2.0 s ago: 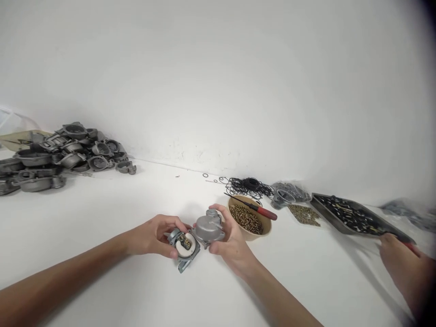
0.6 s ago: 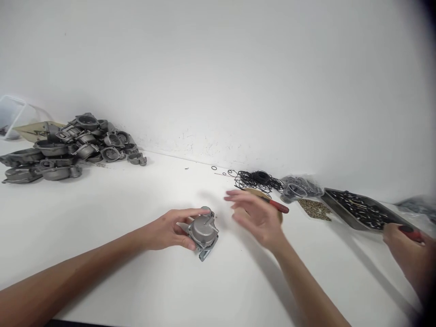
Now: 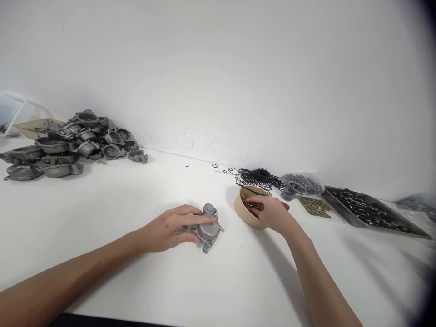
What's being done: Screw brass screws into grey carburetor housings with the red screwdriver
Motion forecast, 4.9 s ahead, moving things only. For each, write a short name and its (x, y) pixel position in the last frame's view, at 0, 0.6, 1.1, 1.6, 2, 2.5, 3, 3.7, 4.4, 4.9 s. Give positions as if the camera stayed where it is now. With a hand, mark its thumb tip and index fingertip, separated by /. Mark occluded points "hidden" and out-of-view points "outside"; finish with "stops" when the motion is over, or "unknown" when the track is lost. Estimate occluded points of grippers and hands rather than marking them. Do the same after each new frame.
grey carburetor body: (205, 235) (203, 235) (204, 235) (204, 235) (200, 224) (199, 222) stops
grey carburetor bowl cover: (209, 227) (210, 226) (210, 227) (210, 226) (205, 216) stops
brass screw: hidden hidden hidden hidden hidden hidden hidden (247, 222) (210, 253) (209, 247)
left hand: (200, 239)/(215, 219) (201, 244)/(215, 221) (201, 242)/(215, 220) (202, 242)/(214, 221) (197, 229)/(209, 211) (193, 225)/(206, 207) (193, 228)/(203, 199) (201, 242)/(209, 229) (207, 251)/(209, 251) (208, 249)/(205, 247)
right hand: (253, 206)/(243, 203) (260, 213)/(250, 209) (261, 215)/(251, 212) (261, 216)/(253, 214) (259, 214)/(249, 210) (265, 216)/(252, 214) (260, 214)/(251, 213) (249, 220)/(245, 217) (210, 254)/(207, 253) (212, 252)/(209, 251)

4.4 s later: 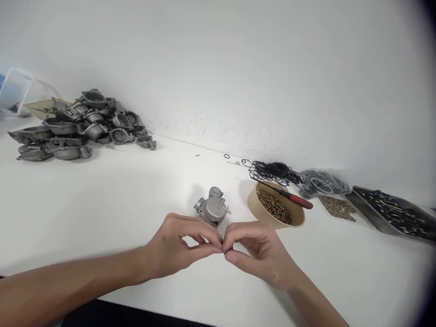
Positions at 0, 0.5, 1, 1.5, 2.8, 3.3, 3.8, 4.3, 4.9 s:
brass screw: (224, 252) (222, 246) (222, 238) hidden (222, 252) (205, 208) (202, 206) (202, 205) hidden
brass screw: (225, 252) (224, 248) (239, 224) (237, 231) (241, 216) (227, 207) (226, 211) (226, 216) hidden
left hand: (220, 250)/(223, 250) (223, 249)/(219, 246) (208, 244)/(211, 251) (222, 282)/(217, 279) (217, 250)/(223, 244) (205, 209)/(205, 206) (204, 209)/(202, 205) (199, 206)/(204, 205) (217, 231)/(220, 199)
right hand: (224, 254)/(221, 253) (226, 251)/(223, 250) (241, 223)/(238, 221) (242, 222)/(237, 223) (243, 219)/(242, 218) (229, 208)/(230, 206) (230, 213)/(229, 213) (231, 217)/(227, 217) (285, 200)/(287, 193)

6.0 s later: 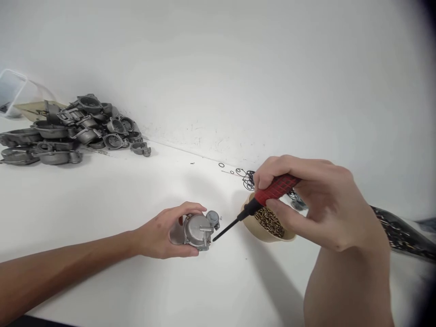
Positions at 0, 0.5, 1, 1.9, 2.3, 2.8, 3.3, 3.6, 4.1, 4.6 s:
red-handled screwdriver: hidden (249, 204) (239, 209) hidden (236, 212) (233, 211) (233, 217) hidden hidden hidden

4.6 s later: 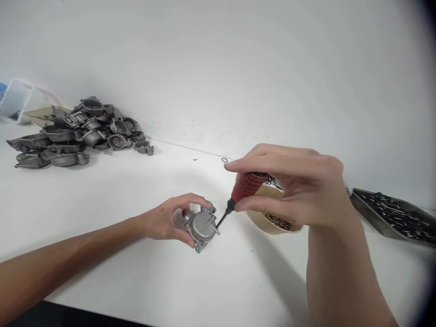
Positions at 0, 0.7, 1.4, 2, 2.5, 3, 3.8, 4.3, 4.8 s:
grey carburetor bowl cover: (204, 224) (203, 225) (198, 225) (195, 225) (196, 225) (196, 225) (202, 225) stops
red-handled screwdriver: (236, 198) (234, 198) (235, 201) (236, 198) (234, 200) (231, 197) (215, 193) (209, 193) (202, 193)
brass screw: (216, 227) (215, 228) (211, 232) (209, 234) (209, 233) (210, 226) hidden hidden hidden
left hand: (195, 248)/(209, 208) (196, 245)/(210, 209) (189, 246)/(206, 211) stops
right hand: (240, 203)/(231, 168) (239, 203)/(228, 170) (238, 202)/(219, 171) (231, 208)/(217, 180) (233, 211)/(221, 168) (223, 213)/(216, 172) (211, 197)/(210, 159) (208, 200)/(204, 160) (208, 198)/(201, 150)

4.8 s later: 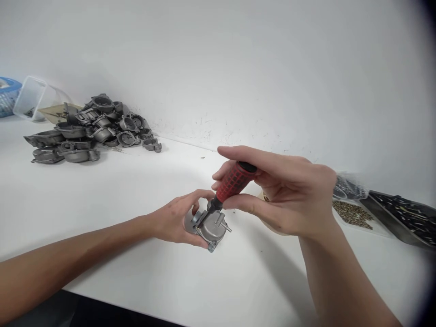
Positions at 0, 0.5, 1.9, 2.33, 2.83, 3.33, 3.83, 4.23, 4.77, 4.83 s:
grey carburetor body: (206, 227) (199, 219) (192, 206) stops
grey carburetor bowl cover: (215, 225) (210, 219) (204, 203) stops
red-handled screwdriver: hidden (236, 195) (252, 210) (252, 211) (252, 213) (250, 214) (251, 212) (272, 197) (298, 201) (299, 209)
brass screw: (198, 226) (199, 223) (200, 214) (200, 214) (200, 213) (201, 216) (202, 216) hidden hidden hidden
left hand: (207, 247)/(214, 201) (207, 244)/(212, 199) (203, 223)/(207, 188) stops
right hand: (226, 199)/(225, 150) (249, 197)/(253, 177) (266, 208)/(259, 205) (265, 207)/(258, 204) (263, 213)/(260, 209) (264, 209)/(266, 213) (262, 205)/(267, 210) (283, 200)/(278, 194) (296, 201)/(296, 193) (293, 197)/(294, 186)

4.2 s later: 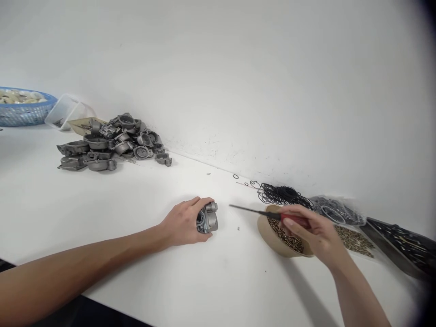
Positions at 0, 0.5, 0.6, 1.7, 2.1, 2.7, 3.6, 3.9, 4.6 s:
grey carburetor body: (204, 219) (203, 220) (203, 220) (362, 244) (348, 241) (346, 242) (346, 242) hidden hidden
grey carburetor bowl cover: (212, 218) (213, 219) (213, 219) (376, 242) (361, 239) (356, 241) hidden hidden hidden
red-handled screwdriver: (276, 216) (299, 222) (300, 230) (300, 230) (300, 230) (287, 228) (270, 210) (277, 218) (266, 216)
left hand: (209, 234)/(213, 203) (209, 234)/(214, 203) (210, 235)/(215, 204) (208, 266)/(206, 268) stops
right hand: (285, 219)/(280, 214) (298, 222)/(297, 215) (295, 218)/(295, 208) (342, 229)/(370, 234) (331, 229)/(364, 232) (285, 228)/(285, 228) (274, 215)/(289, 202) (280, 216)/(298, 198) (269, 219)/(280, 205)

